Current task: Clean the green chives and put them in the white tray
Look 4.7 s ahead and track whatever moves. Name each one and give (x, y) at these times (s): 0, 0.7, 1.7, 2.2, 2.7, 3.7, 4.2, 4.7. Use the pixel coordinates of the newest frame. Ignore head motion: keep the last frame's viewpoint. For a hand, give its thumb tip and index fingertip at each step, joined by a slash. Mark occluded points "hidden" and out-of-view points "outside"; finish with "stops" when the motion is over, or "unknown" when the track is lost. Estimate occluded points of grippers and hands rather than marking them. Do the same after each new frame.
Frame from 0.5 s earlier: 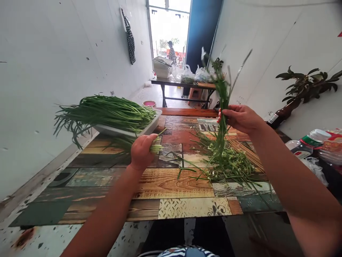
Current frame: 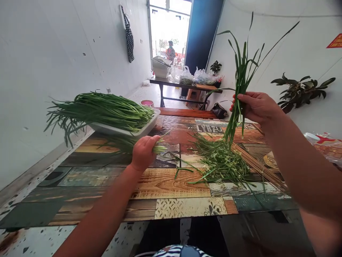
bunch of cleaned green chives: (136, 146) (141, 149) (144, 149) (144, 149) (174, 148) (173, 149) (172, 147) (172, 144)
loose handful of uncleaned chives: (239, 96) (221, 162) (225, 166) stops
single green chive stalk: hidden hidden (212, 151) (241, 130) (222, 140) (207, 142) hidden hidden
left hand: (155, 144)/(160, 138) (157, 148)/(165, 140) (161, 149)/(167, 142) (162, 149)/(170, 141) (199, 141)/(202, 139) (199, 148)/(196, 150) (200, 147)/(200, 147) (193, 140)/(196, 137)
right hand: (235, 94)/(236, 97) (208, 150)/(206, 152) (212, 158)/(210, 159) (242, 128)/(238, 129) (228, 139)/(218, 141) (212, 144)/(206, 143) (206, 146)/(206, 150) (215, 138)/(216, 148)

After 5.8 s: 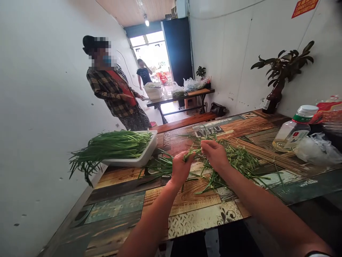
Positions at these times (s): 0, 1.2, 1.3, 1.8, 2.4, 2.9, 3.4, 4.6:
bunch of cleaned green chives: (171, 163) (172, 163) (172, 164) (171, 163) (174, 165) (176, 165) (169, 164) (5, 100)
loose handful of uncleaned chives: (224, 166) (224, 166) (224, 166) (224, 166) (224, 166) (214, 164) hidden (211, 162)
left hand: (195, 152)/(194, 160) (195, 156)/(197, 154) (195, 155)/(197, 155) (194, 153)/(194, 161) (199, 157)/(199, 160) (200, 160)/(199, 161) (195, 151)/(194, 159) (102, 105)/(103, 107)
right hand: (203, 142)/(203, 142) (198, 151)/(200, 158) (198, 151)/(200, 157) (206, 143)/(205, 148) (203, 148)/(210, 156) (197, 153)/(206, 162) unknown

